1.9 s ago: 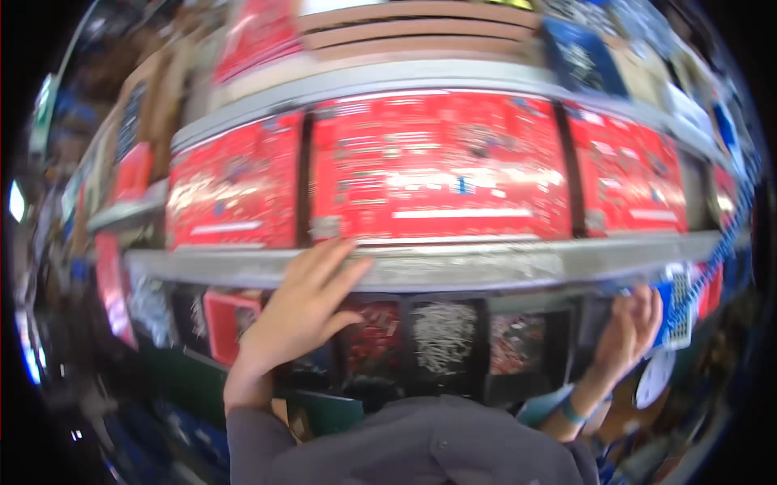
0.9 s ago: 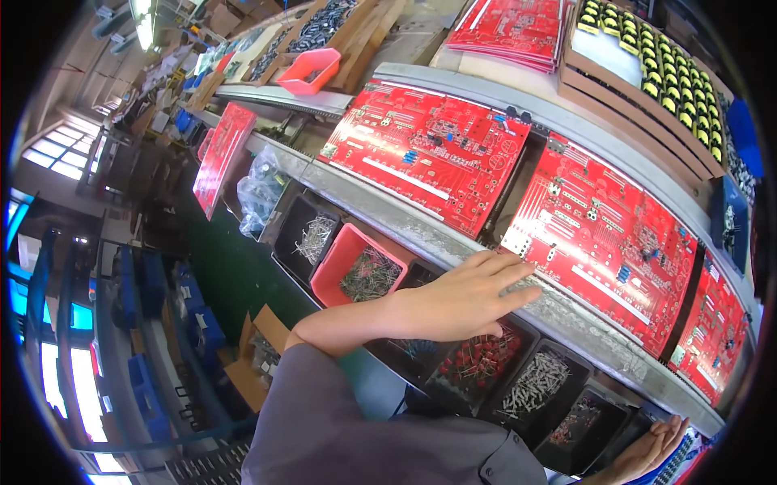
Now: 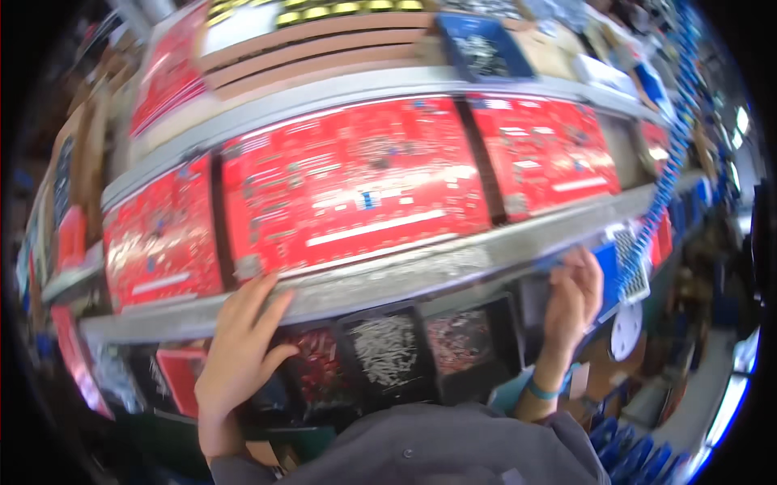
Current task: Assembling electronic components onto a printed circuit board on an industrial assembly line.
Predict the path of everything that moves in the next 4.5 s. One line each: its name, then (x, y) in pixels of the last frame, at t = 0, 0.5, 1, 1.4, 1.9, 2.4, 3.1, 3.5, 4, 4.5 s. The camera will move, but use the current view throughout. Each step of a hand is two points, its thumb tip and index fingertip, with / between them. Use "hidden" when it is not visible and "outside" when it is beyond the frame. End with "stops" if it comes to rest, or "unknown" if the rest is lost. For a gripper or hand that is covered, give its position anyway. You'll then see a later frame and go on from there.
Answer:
right hand: (560, 280)/(578, 245) (528, 285)/(528, 256) (609, 284)/(611, 266) (596, 272)/(595, 266) (593, 266)/(593, 257) (586, 266)/(588, 260) (599, 262)/(602, 257) (608, 269)/(619, 263) (599, 275)/(606, 265) (602, 275)/(613, 264)

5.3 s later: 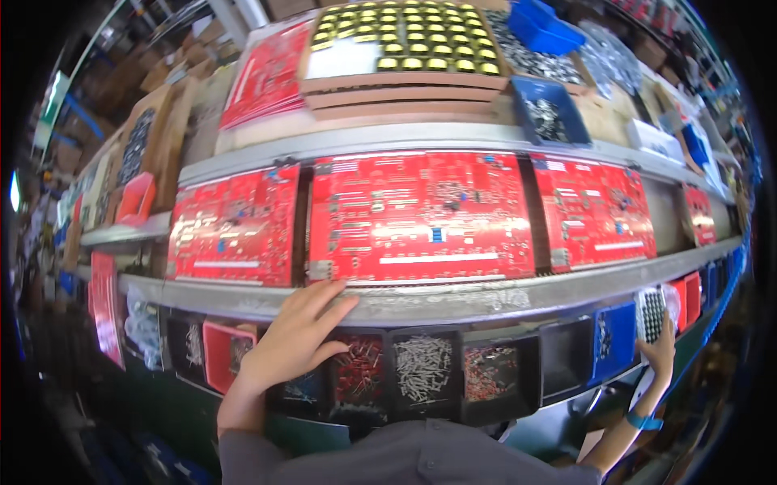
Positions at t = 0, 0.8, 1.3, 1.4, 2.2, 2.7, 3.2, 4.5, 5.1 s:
white tray of round black components: (652, 315) (658, 323) (695, 335) (704, 340) (652, 340) (643, 325) (655, 326) stops
left hand: (343, 350)/(352, 299) (343, 349)/(353, 297) (332, 341)/(346, 294) (335, 340)/(347, 293) (321, 339)/(338, 291) (329, 346)/(342, 296) (337, 354)/(347, 302) (341, 350)/(353, 301) unknown
right hand: (638, 342)/(666, 305) (646, 352)/(672, 319) (672, 362)/(705, 335) (681, 367)/(716, 340) (626, 371)/(658, 330) (624, 352)/(650, 317) (625, 207)/(627, 190) (529, 121)/(520, 113) (512, 144)/(502, 145)

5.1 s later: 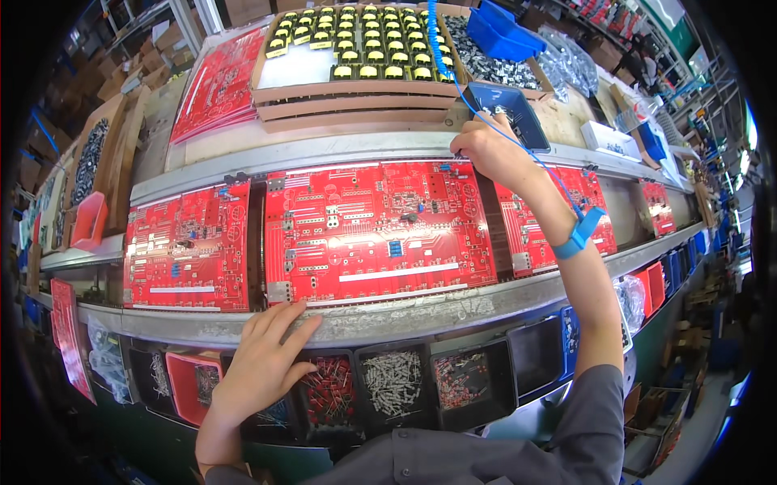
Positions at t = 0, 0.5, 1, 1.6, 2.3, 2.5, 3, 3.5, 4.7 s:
small black board component: hidden hidden hidden hidden hidden hidden (478, 140) (474, 158) (461, 153)
right hand: (468, 150)/(458, 152) (466, 152)/(457, 152) (464, 153)/(454, 152) (515, 110)/(513, 108) (493, 105)/(492, 100) (503, 92)/(501, 81) (479, 136)/(481, 130) (472, 155)/(475, 152) (561, 220)/(560, 196)

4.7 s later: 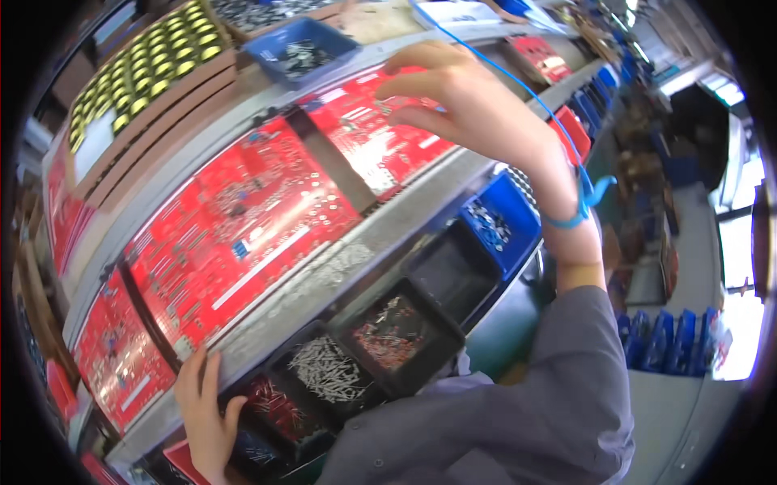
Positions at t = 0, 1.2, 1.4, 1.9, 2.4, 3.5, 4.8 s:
left hand: (241, 403)/(214, 357) (230, 397)/(206, 353) (227, 398)/(204, 353) (221, 401)/(198, 354) (209, 409)/(186, 363) (233, 392)/(211, 347) (251, 390)/(222, 347)
right hand: (400, 120)/(384, 94) (498, 252)/(495, 243) (496, 246)/(494, 231) (496, 238)/(491, 230) (502, 241)/(498, 228) (513, 230)/(512, 223) (396, 334)/(390, 329)

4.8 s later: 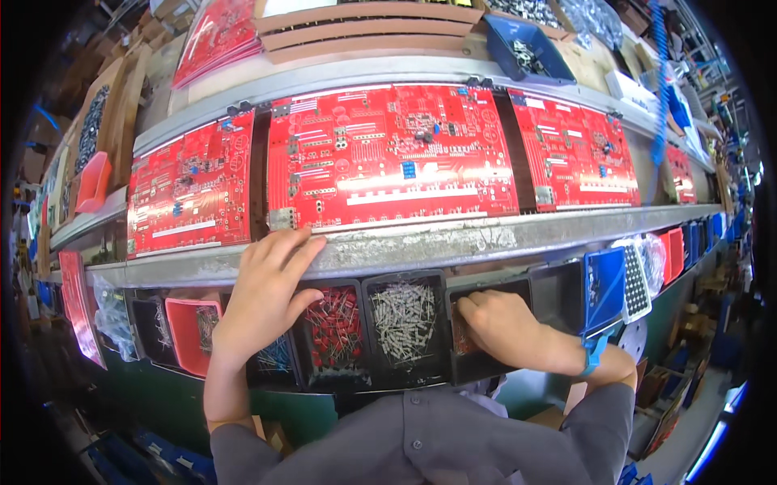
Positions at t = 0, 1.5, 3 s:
right hand: (470, 323)/(469, 315) (463, 84)/(455, 80) (461, 81)/(455, 78)

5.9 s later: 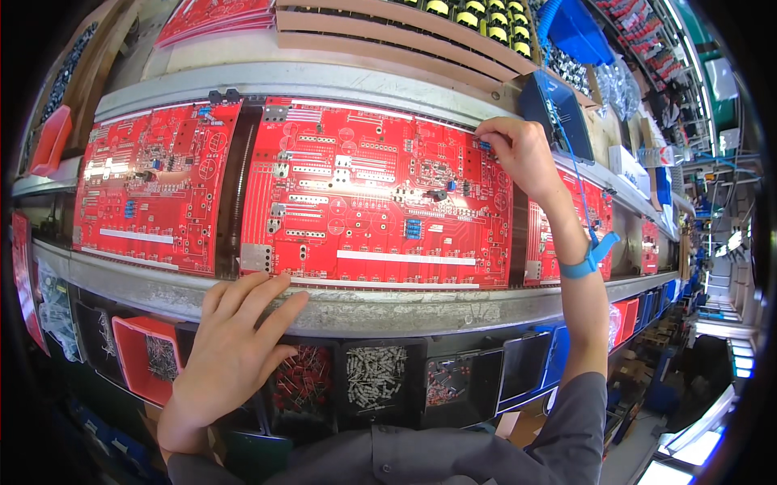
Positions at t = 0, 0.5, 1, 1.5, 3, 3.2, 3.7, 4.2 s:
right hand: (489, 132)/(481, 129) (489, 133)/(480, 129) (488, 135)/(481, 129) (484, 136)/(477, 132) (482, 134)/(484, 129) (496, 163)/(494, 150) (581, 223)/(582, 208) (600, 236)/(600, 223)

